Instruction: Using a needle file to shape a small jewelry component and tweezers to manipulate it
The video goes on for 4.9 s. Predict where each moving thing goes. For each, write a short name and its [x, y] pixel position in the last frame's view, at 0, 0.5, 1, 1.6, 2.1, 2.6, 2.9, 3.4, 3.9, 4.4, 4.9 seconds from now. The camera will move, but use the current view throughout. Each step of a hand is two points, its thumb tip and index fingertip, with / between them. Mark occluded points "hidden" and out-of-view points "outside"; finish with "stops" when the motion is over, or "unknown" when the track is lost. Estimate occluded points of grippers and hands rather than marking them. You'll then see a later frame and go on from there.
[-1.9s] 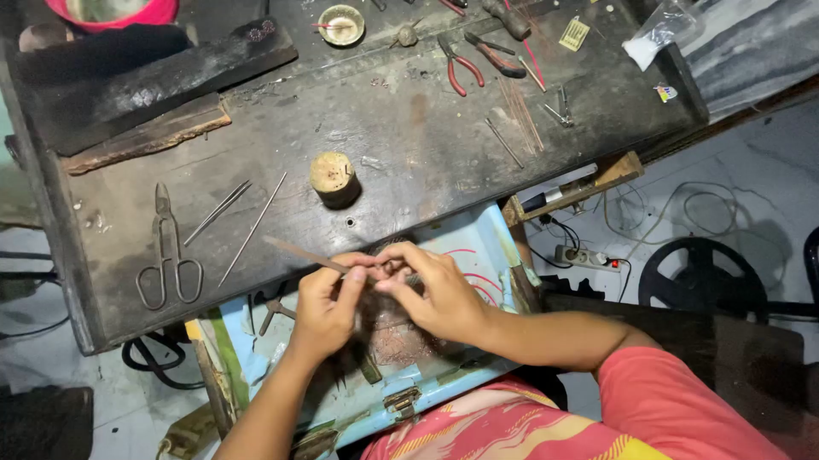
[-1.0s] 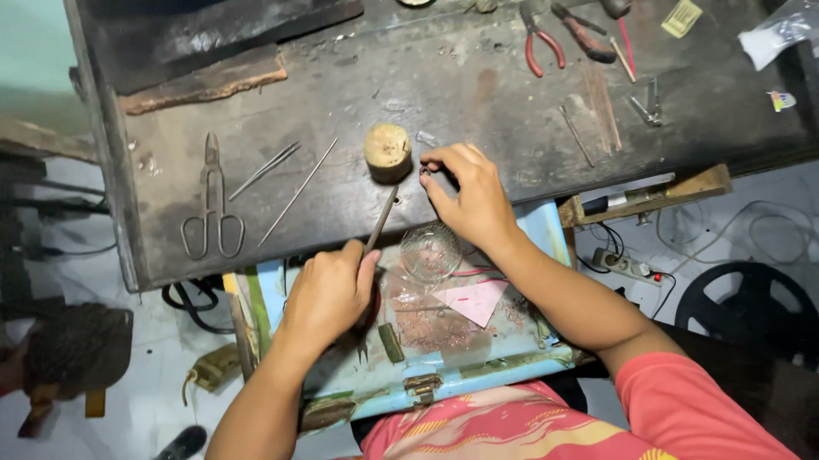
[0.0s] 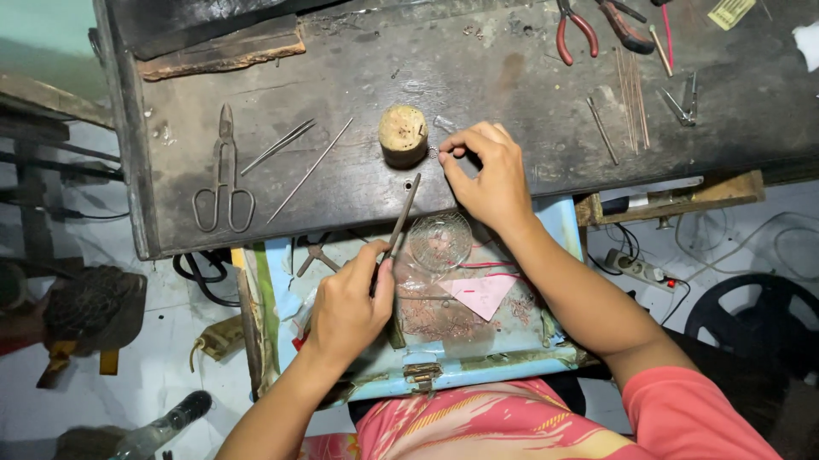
flat metal needle file: [403, 215] [415, 190] [418, 179] [419, 178] [421, 161] [420, 160] [424, 144] [419, 165] [417, 181] [422, 149] [421, 151]
left hand: [386, 266]/[390, 246] [406, 241]/[408, 219] [413, 227]/[417, 208] [408, 237]/[418, 211] [408, 219]/[417, 199] [410, 226]/[418, 200] [414, 208]/[421, 185] [406, 229]/[414, 206] [408, 247]/[417, 219] [409, 214]/[418, 190] [404, 221]/[413, 195]

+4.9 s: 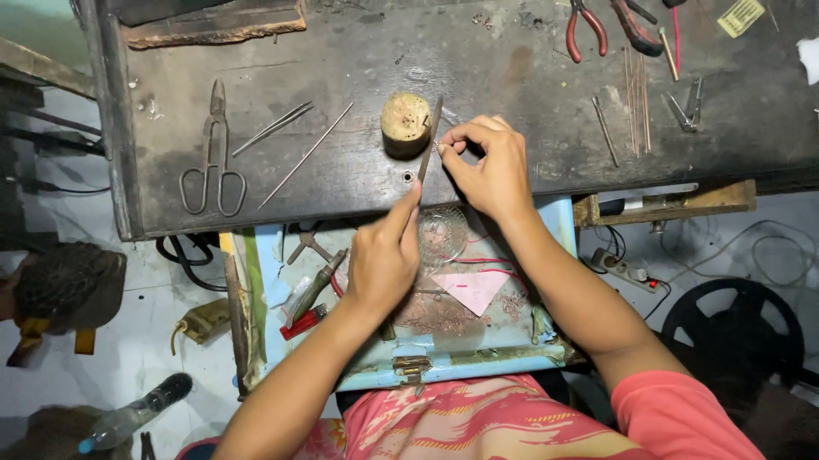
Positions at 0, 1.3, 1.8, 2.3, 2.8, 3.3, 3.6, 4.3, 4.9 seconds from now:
flat metal needle file: [430, 141] [425, 161] [430, 141] [429, 160] [429, 150] stops
left hand: [410, 213]/[420, 186] [412, 228]/[421, 200] [415, 211]/[425, 183] [419, 232]/[427, 206] [416, 221]/[425, 193] stops

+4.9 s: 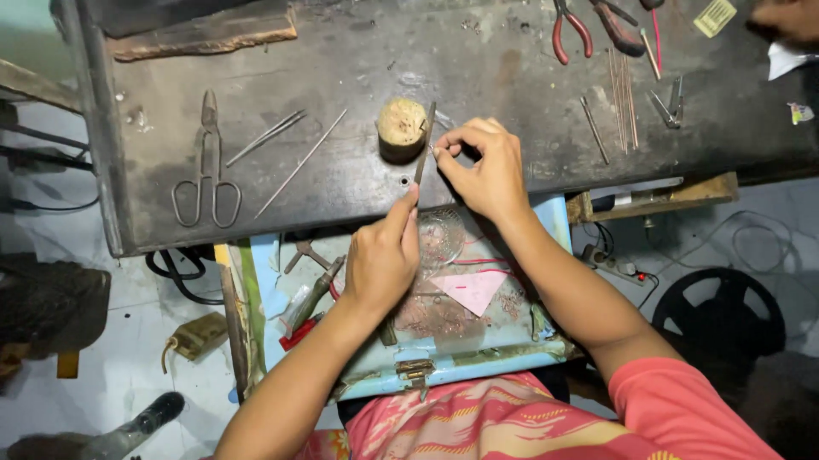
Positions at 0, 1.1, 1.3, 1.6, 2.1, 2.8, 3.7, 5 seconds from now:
flat metal needle file: [424, 147] [417, 176] [399, 211] [391, 209] [415, 180] [417, 162] [423, 143] [424, 133]
left hand: [412, 215]/[421, 191] [398, 246]/[406, 215] [390, 285]/[386, 253] [390, 274]/[381, 244] [407, 240]/[410, 211] [412, 226]/[416, 199] [415, 209]/[421, 181] [416, 195]/[422, 166]

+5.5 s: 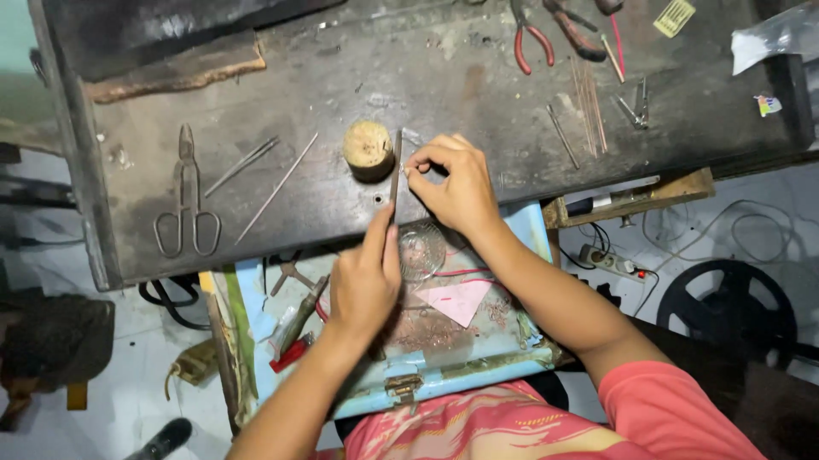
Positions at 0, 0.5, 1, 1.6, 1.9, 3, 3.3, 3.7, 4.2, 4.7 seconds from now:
flat metal needle file: [395, 172] [398, 181] [392, 160] [396, 188] [400, 187] [388, 226] [378, 237] [383, 213] [383, 210] [389, 181]
left hand: [394, 233]/[398, 207] [396, 246]/[400, 216] [392, 221]/[395, 196] [394, 247]/[397, 219] [398, 249]/[401, 219] [385, 292]/[375, 264] [375, 303]/[365, 274] [378, 282]/[378, 249] [380, 272]/[380, 242] [387, 247]/[387, 217]

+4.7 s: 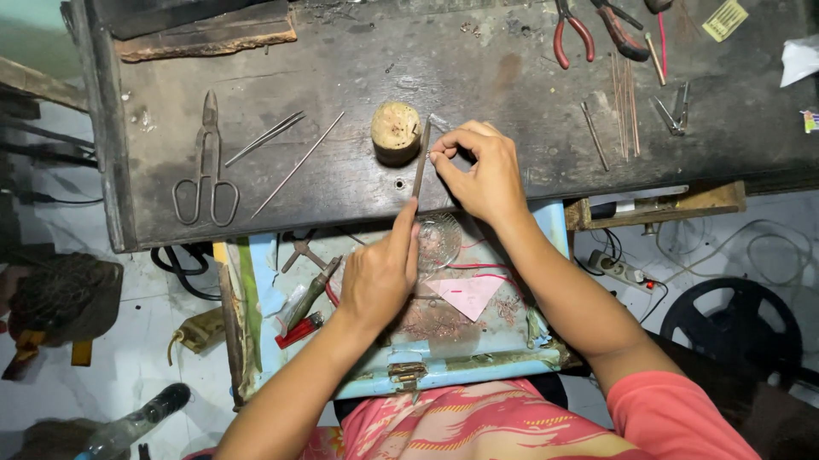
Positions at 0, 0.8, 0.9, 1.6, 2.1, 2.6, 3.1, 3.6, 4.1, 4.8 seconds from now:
flat metal needle file: [421, 162] [426, 164] [426, 167] [425, 172] [427, 147] [428, 137] [404, 199] [414, 192] [419, 167] [422, 143]
left hand: [412, 231]/[415, 201] [423, 231]/[425, 202] [422, 231]/[426, 204] [419, 237]/[423, 208] [421, 210]/[425, 182] [423, 200]/[428, 175] [398, 266]/[397, 237] [404, 258]/[405, 229] [411, 231]/[414, 202] [417, 209]/[421, 182]

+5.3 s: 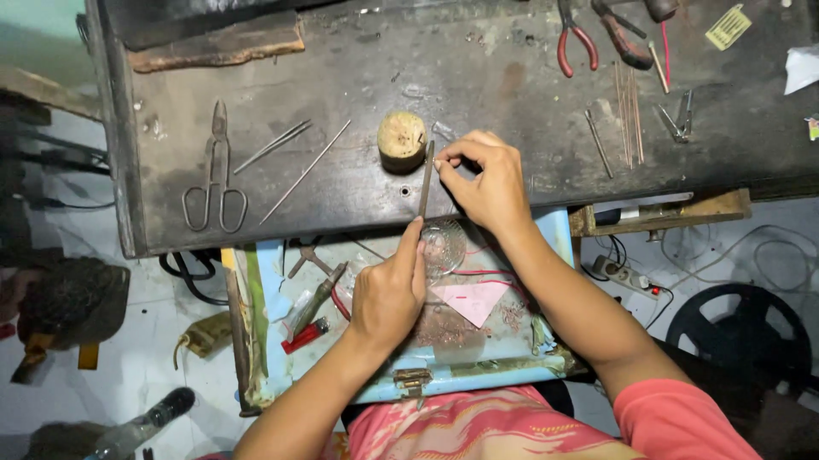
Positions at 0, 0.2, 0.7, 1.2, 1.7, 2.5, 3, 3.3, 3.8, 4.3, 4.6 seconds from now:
flat metal needle file: [425, 184] [428, 146] [409, 216] [423, 162] [426, 153] [428, 168] [426, 178] [424, 183] [425, 162] [429, 146] [429, 150]
left hand: [422, 249]/[426, 221] [423, 207]/[426, 181] [400, 282]/[395, 255] [417, 224]/[420, 197] [422, 215]/[425, 191] [420, 235]/[427, 208] [417, 242]/[424, 215] [416, 248]/[421, 221] [418, 224]/[421, 200] [421, 211]/[426, 182] [419, 210]/[425, 184]

